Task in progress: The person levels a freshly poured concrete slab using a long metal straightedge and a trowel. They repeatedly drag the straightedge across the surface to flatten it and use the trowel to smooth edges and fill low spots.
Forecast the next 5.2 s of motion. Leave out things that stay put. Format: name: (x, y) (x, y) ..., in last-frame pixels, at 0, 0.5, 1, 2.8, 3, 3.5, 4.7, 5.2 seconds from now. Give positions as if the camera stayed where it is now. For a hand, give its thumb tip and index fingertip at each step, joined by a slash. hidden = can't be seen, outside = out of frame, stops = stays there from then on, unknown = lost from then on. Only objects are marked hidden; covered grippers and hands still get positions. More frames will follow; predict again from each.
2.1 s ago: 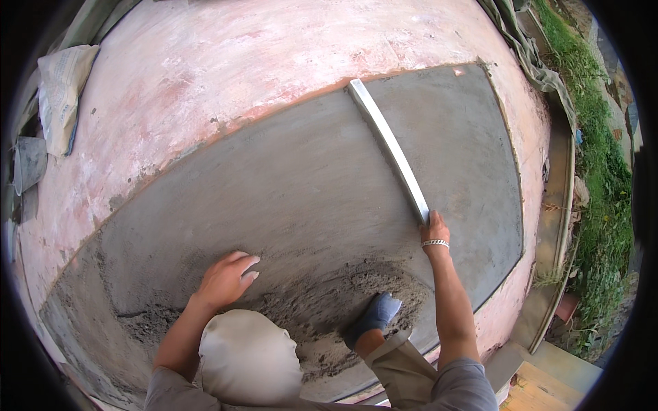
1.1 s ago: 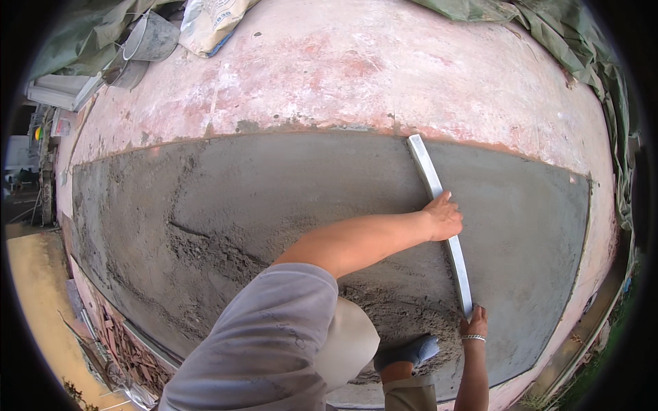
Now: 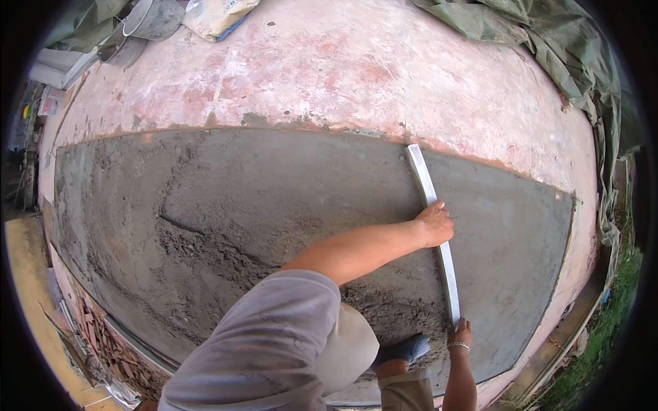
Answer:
aluminium straightedge: (440, 228) (403, 217) (328, 195) (231, 185) (218, 215) (301, 162) (418, 295) (481, 237)
left hand: (438, 236)/(436, 236) (395, 218)/(395, 220) (302, 188)/(309, 186) (217, 183)/(222, 175) (199, 215)/(202, 203) (270, 168)/(274, 152) (400, 285)/(414, 276) (463, 238)/(472, 224)
right hand: (452, 330)/(461, 320) (451, 327)/(460, 315) (440, 301)/(444, 289) (332, 237)/(330, 216) (306, 248)/(302, 232) (470, 267)/(482, 248) (399, 325)/(398, 328) (402, 318)/(402, 321)

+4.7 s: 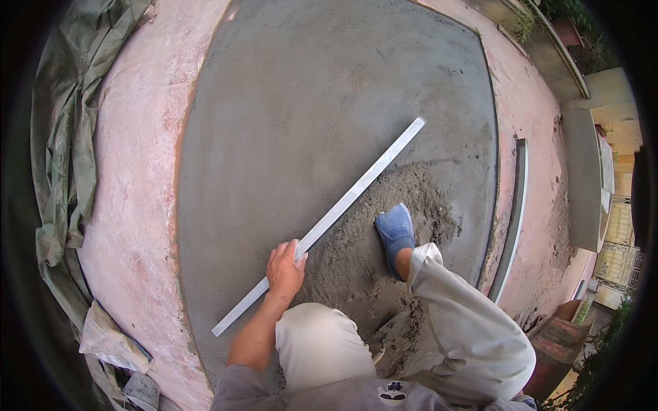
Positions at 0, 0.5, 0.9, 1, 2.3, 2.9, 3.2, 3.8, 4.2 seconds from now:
aluminium straightedge: (319, 229) (256, 150) (251, 194) (234, 199) (230, 205) (233, 207) stops
pointed steel trowel: (382, 348) (382, 348) hidden hidden (420, 244) (377, 110) (378, 100) (377, 77) (386, 104)
left hand: (301, 256)/(293, 240) (255, 179)/(240, 169) (249, 226)/(237, 213) (236, 226)/(223, 215) (233, 238)/(217, 229) (231, 242)/(220, 234) (232, 243)/(222, 237) stops
right hand: (380, 217)/(386, 215) (370, 215)/(377, 211) (399, 327)/(403, 324) (397, 350)/(401, 348) (420, 259)/(423, 262) (388, 144)/(394, 133) (400, 124)/(408, 120) (396, 88)/(404, 92) (402, 124)/(412, 129)

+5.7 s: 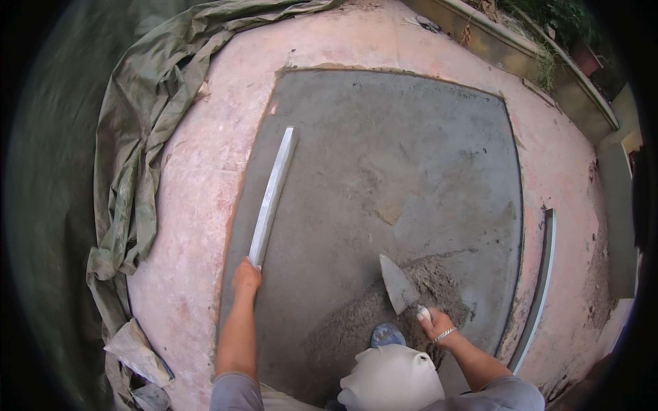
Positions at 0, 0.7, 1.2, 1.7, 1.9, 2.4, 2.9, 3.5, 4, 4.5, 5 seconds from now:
aluminium straightedge: (257, 252) (327, 221) (319, 264) (326, 185) (371, 195) (391, 257) (382, 280) (362, 386) (387, 249) (400, 292) (389, 350)
pointed steel trowel: (404, 292) (407, 326) (400, 322) (410, 330) (419, 338) (425, 379) hidden hidden hidden hidden hidden
left hand: (259, 268)/(248, 264) (318, 241)/(312, 227) (301, 292)/(294, 279) (321, 204)/(311, 192) (365, 209)/(359, 195) (378, 267)/(382, 251) (357, 291)/(367, 278) (331, 379)/(343, 371) (372, 261)/(376, 244) (391, 297)/(400, 285) (375, 351)/(390, 344)
right hand: (418, 318)/(424, 318) (420, 352)/(427, 350) (417, 351)/(423, 348) (421, 357)/(427, 355) (425, 368)/(432, 367) (417, 405)/(423, 406) (388, 354)/(391, 347) (461, 391)/(467, 386) (441, 401)/(444, 398) stops

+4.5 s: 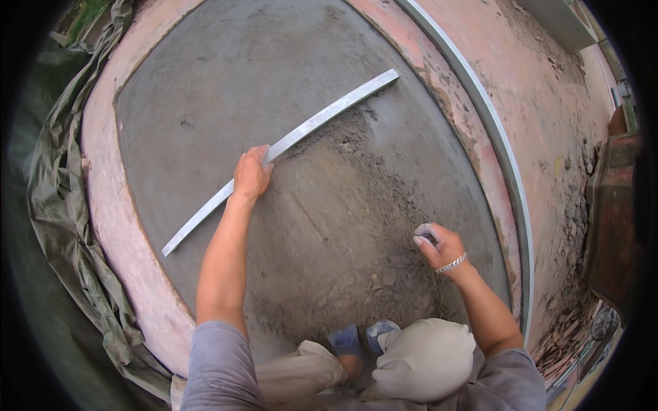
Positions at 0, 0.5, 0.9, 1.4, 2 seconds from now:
aluminium straightedge: (272, 153) (316, 218) (336, 247) (283, 152) (325, 205)
left hand: (268, 165)/(266, 147) (301, 230)/(308, 210) (316, 252)/(322, 235) (275, 169)/(271, 151) (309, 218)/(313, 198)
right hand: (419, 241)/(420, 234) (424, 237)/(425, 232) (436, 249)/(436, 243) (442, 259)/(443, 256) (435, 255)/(435, 251)

